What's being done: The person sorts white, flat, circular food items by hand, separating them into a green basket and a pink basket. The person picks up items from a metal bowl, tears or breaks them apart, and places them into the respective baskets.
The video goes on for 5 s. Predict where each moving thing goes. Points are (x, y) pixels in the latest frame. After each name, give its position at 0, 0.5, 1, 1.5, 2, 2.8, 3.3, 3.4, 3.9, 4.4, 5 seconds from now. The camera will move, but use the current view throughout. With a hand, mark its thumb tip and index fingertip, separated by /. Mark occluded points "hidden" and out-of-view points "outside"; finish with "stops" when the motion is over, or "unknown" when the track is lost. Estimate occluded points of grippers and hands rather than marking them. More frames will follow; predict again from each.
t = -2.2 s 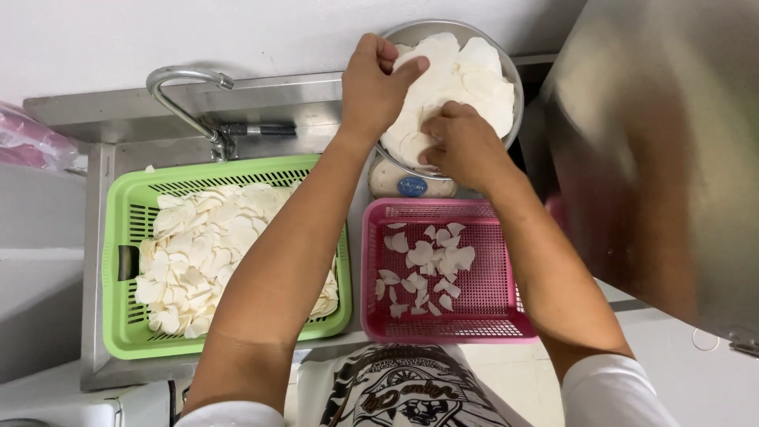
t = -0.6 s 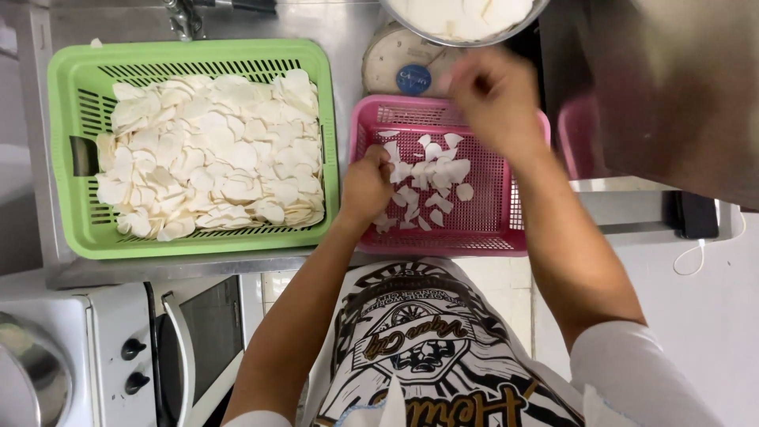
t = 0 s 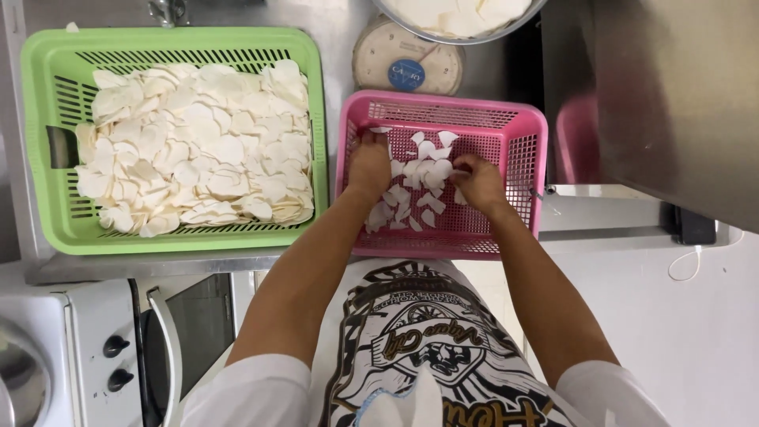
small round white slice: (460, 197) (460, 197) (460, 197) (458, 195) (471, 158) hidden hidden hidden hidden hidden hidden
white slice fragment: hidden (376, 133) (396, 113) hidden hidden hidden hidden hidden hidden hidden hidden
jagged white slice: (458, 173) (472, 167) stops
left hand: (381, 160)/(378, 144) (382, 169)/(381, 144) (390, 120)/(402, 120) (379, 44)/(391, 49) (349, 186)/(351, 176) (245, 218)/(242, 206) (213, 202)/(207, 187) (210, 195)/(205, 179) (209, 194)/(201, 177) (248, 209)/(245, 199) (246, 205)/(243, 190)
right hand: (447, 183)/(449, 169) (418, 152)/(423, 145) outside/(469, 8) (467, 200)/(469, 189) (468, 166)/(466, 161) outside (271, 211)/(268, 185) (271, 217)/(272, 189) (265, 181)/(272, 156) (281, 215)/(277, 206) (285, 203)/(272, 191)

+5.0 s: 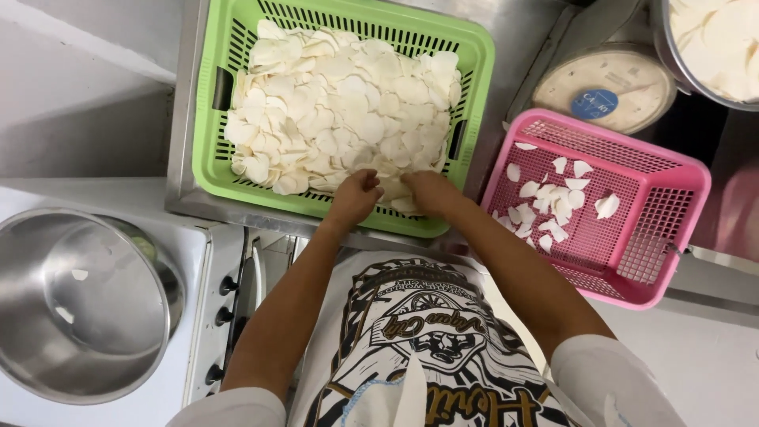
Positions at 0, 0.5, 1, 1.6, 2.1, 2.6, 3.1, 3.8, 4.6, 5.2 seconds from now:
small bunch of white slices: (395, 190) (401, 188) (648, 40) outside outside outside hidden hidden hidden hidden
stack of white slices: hidden hidden hidden hidden hidden hidden hidden (386, 187) outside outside
left hand: (382, 189)/(376, 173) (388, 187)/(373, 167) (625, 43)/outside outside outside outside (538, 56)/(518, 38) (369, 190)/(364, 176) outside outside
right hand: (412, 195)/(399, 179) (417, 180)/(409, 177) (667, 54)/(695, 21) outside outside outside (648, 103)/(648, 87) (409, 192)/(398, 182) outside outside

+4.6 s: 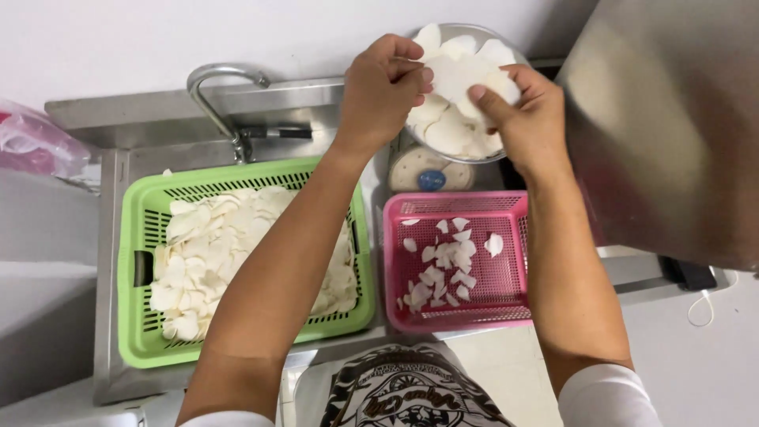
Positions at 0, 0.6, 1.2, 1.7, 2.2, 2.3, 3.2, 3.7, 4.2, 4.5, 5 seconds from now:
stack of white slices: (468, 82) (498, 63) (520, 68) (527, 67) (500, 93) (493, 81) (494, 71) (502, 64) hidden hidden hidden
small white slice piece: hidden hidden hidden hidden hidden hidden hidden hidden hidden (541, 92) (612, 50)
left hand: (427, 74)/(422, 63) (494, 69)/(475, 51) (454, 49)/(431, 69) (491, 81)/(487, 79) (490, 86)/(482, 68) (480, 69)/(480, 58) (484, 68)/(477, 57) (501, 67)/(487, 69) (440, 77)/(452, 60) (408, 85)/(425, 53) (444, 52)/(428, 75)
right hand: (472, 88)/(483, 89) (502, 58)/(526, 85) (521, 46)/(520, 60) (530, 47)/(527, 53) (489, 93)/(488, 65) (489, 90)/(491, 59) (515, 57)/(516, 58) (507, 64)/(511, 79) (515, 63)/(523, 72) (538, 60)/(541, 63) (648, 5)/(656, 45)

